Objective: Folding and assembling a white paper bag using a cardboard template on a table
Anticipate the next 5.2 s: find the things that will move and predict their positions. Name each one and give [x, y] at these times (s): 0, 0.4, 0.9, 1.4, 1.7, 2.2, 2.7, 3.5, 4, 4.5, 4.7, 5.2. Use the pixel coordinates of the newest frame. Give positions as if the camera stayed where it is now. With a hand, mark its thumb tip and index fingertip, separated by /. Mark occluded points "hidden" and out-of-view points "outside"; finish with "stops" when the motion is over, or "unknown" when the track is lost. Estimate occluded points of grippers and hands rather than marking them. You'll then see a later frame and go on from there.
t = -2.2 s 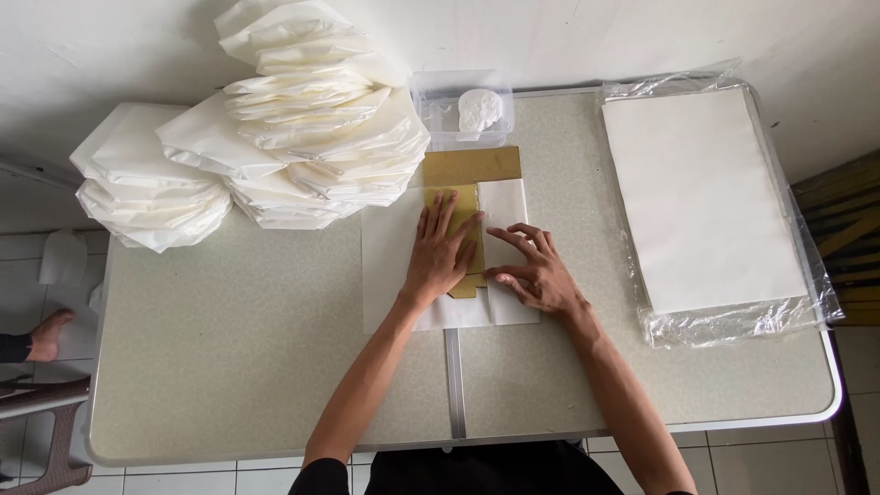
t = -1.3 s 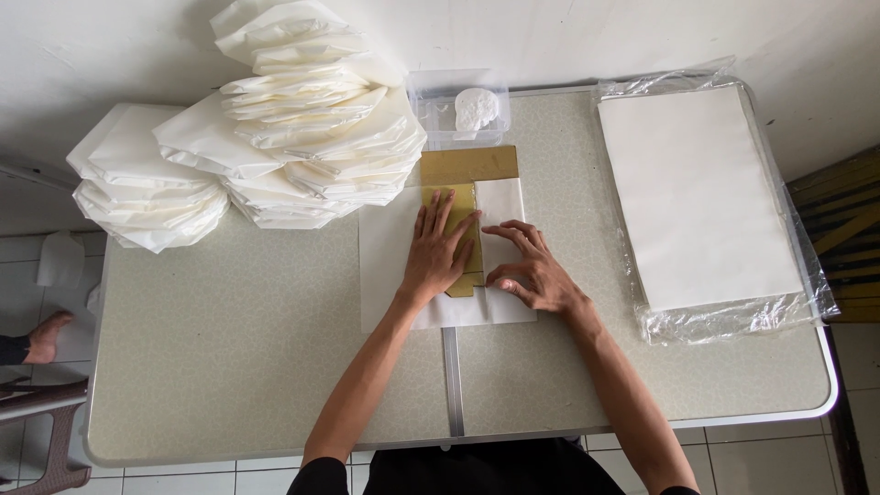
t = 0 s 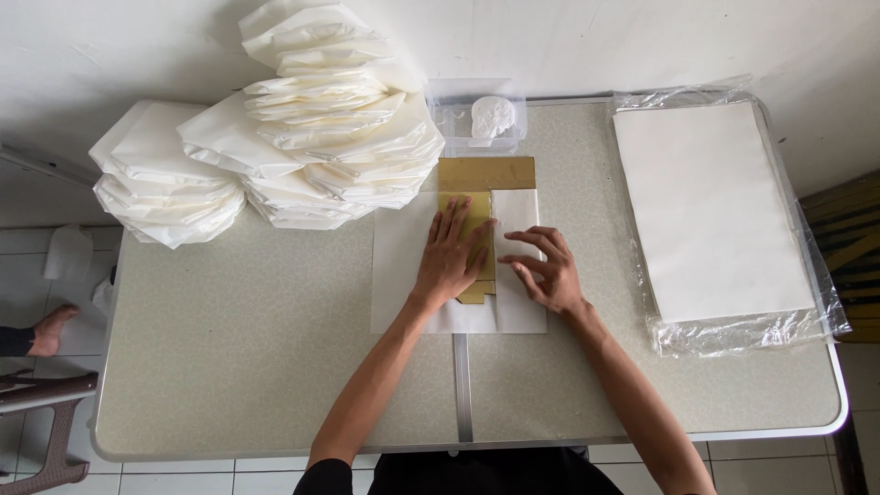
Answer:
brown cardboard template: [480, 208] [480, 205] [476, 204] [477, 204] [478, 207] [479, 210] [480, 209] [480, 223] [484, 174] stops
left hand: [485, 249]/[496, 222] [485, 249]/[495, 221] [484, 245]/[493, 218] [484, 246]/[494, 218] [484, 245]/[495, 218] [486, 247]/[495, 219] [486, 246]/[495, 220] [473, 235]/[482, 209] [438, 239]/[387, 228] [444, 258]/[413, 241] [460, 261]/[439, 234] [487, 255]/[482, 226]
right hand: [514, 264]/[504, 261] [509, 165]/[517, 135] [502, 156]/[504, 128] [514, 157]/[513, 132] [516, 224]/[509, 217] [506, 288]/[496, 285] [505, 283]/[497, 281] [515, 263]/[514, 223] [502, 264]/[513, 211] [519, 254]/[508, 218] [518, 256]/[515, 215] [515, 255]/[515, 214]

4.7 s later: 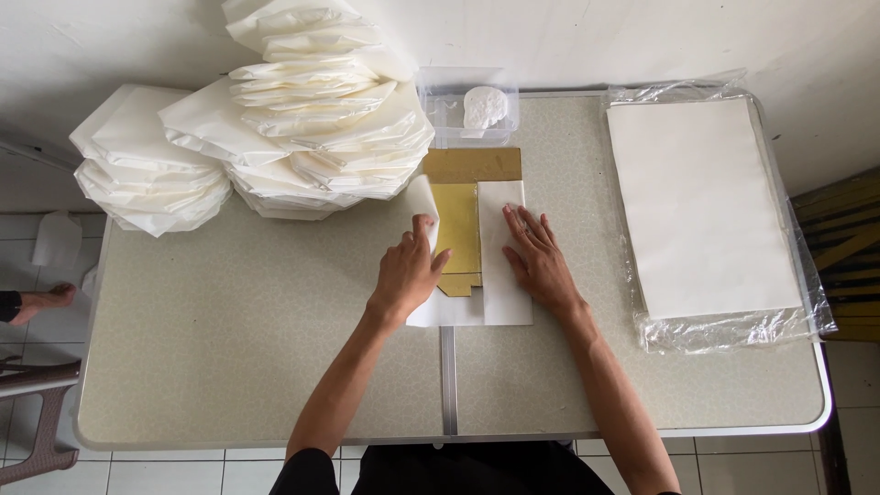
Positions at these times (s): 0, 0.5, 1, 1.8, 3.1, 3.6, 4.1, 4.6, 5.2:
white paper sheet: [490, 253] [477, 253] [474, 253] [461, 250] [484, 256] [481, 256] [479, 253] stops
left hand: [447, 253]/[426, 225] [475, 247]/[471, 217] [460, 221]/[466, 196] [459, 175]/[454, 184] [492, 317]/[486, 236] [488, 322]/[483, 237] [485, 324]/[479, 237] [487, 323]/[482, 235] [470, 180]/[461, 179]
right hand: [506, 248]/[503, 207] [503, 248]/[503, 205] [485, 268]/[494, 213] [482, 272]/[493, 211] [492, 259]/[498, 209] stops

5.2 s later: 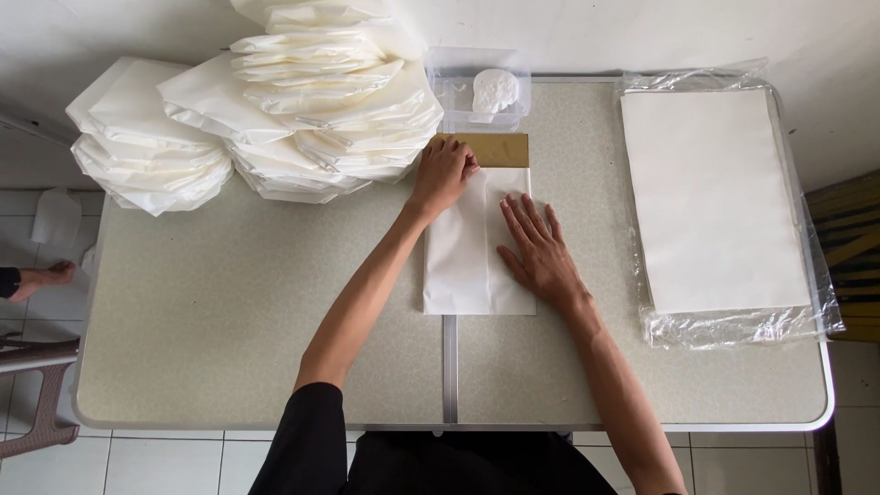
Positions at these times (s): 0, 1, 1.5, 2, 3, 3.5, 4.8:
left hand: [477, 167]/[468, 166] [479, 164]/[472, 165] [479, 166]/[471, 167] [477, 168]/[471, 167] [485, 217]/[479, 175] [492, 273]/[484, 224] [466, 218]/[435, 188]
right hand: [498, 248]/[499, 203] [495, 250]/[502, 202] [495, 250]/[503, 202] [496, 249]/[504, 201] [495, 250]/[507, 200] [494, 249]/[509, 196] [534, 229]/[559, 184]

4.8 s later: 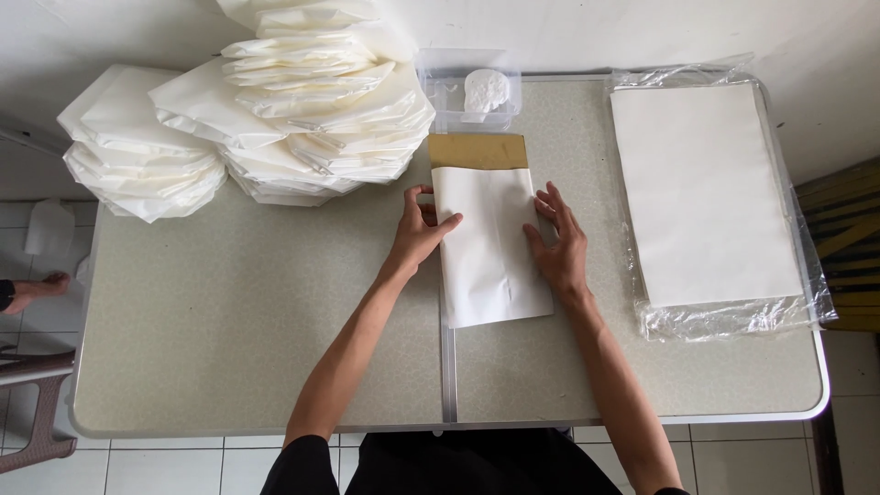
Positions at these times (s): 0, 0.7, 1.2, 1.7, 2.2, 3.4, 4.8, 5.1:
white paper sheet: [488, 245] [487, 247] [478, 244] [480, 245] [480, 244] [501, 222] [478, 240] [476, 244]
left hand: [460, 219]/[429, 190] [443, 214]/[437, 192] [437, 229]/[445, 180] [496, 186]/[507, 182] [505, 180]/[513, 181] [431, 187]/[453, 155] [471, 295]/[463, 264] [460, 322]/[459, 270]
right hand: [528, 228]/[551, 182] [548, 235]/[569, 194] [522, 235]/[554, 180] [517, 179]/[555, 114] [521, 276]/[560, 192] [429, 246]/[448, 170] [494, 324]/[486, 252] [498, 315]/[479, 257]

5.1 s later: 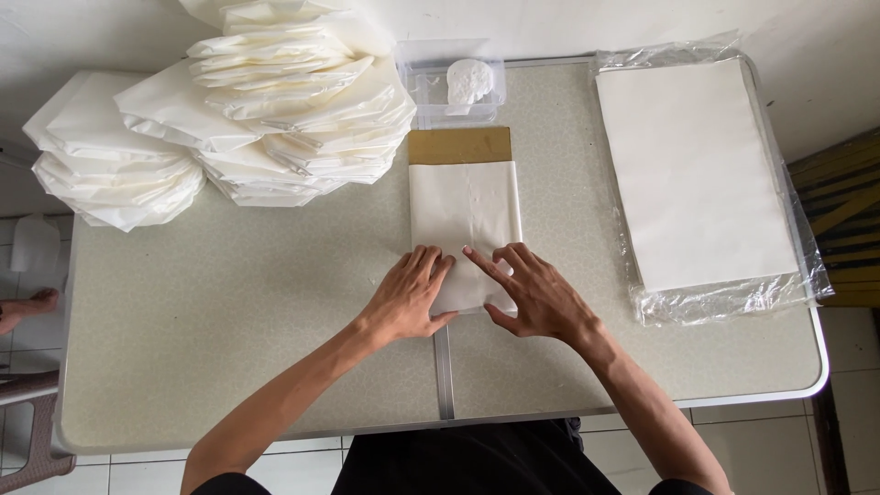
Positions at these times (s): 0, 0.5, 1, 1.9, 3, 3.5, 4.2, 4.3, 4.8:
white paper sheet: [465, 237] [464, 233] [464, 236] [463, 229] [463, 234] [465, 213] [464, 231] stops
left hand: [452, 317]/[448, 265] [454, 320]/[445, 260] [470, 318]/[443, 265] [478, 267]/[476, 260] [476, 293]/[447, 260] [491, 246]/[488, 249] [468, 258]/[457, 228] [451, 271]/[454, 232] [450, 252]/[457, 209]
right hand: [490, 308]/[468, 249] [500, 302]/[471, 241] [500, 301]/[473, 238] [498, 272]/[493, 186] [497, 265]/[497, 209] [493, 261]/[498, 208] [497, 260]/[496, 218] [497, 259]/[495, 217] [467, 267]/[489, 188]

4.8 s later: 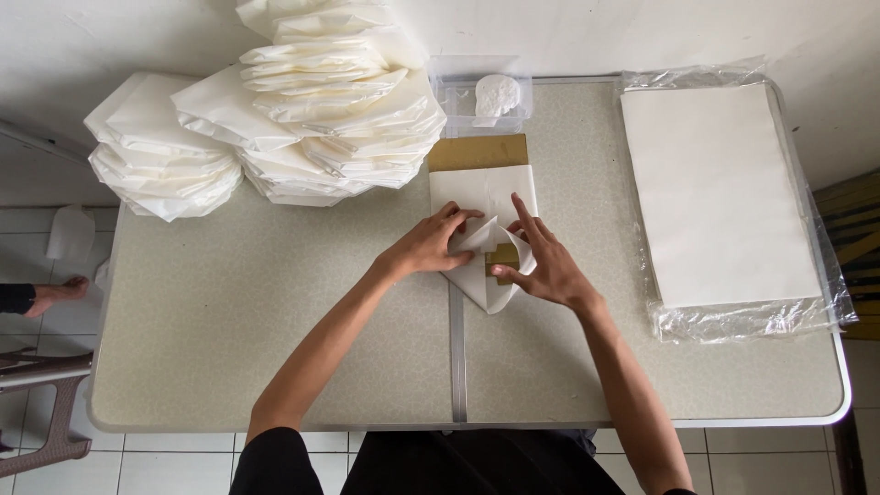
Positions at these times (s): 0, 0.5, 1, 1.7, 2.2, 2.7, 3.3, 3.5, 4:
white paper sheet: [484, 234] [486, 234] [487, 233] [499, 238] [506, 239] [483, 228] [484, 237] stops
left hand: [473, 257]/[481, 216] [474, 255]/[483, 216] [484, 239]/[483, 201] [499, 225]/[492, 213] [502, 250]/[500, 246] [485, 288]/[505, 254] [493, 284]/[511, 273] [500, 276]/[515, 270] [505, 274]/[507, 276]
right hand: [489, 271]/[514, 197] [521, 262]/[518, 212] [510, 244]/[527, 199] [516, 215]/[533, 168] [538, 275]/[541, 212] [533, 273]/[519, 223] [540, 276]/[520, 222] [549, 286]/[517, 224] [553, 281]/[523, 213]

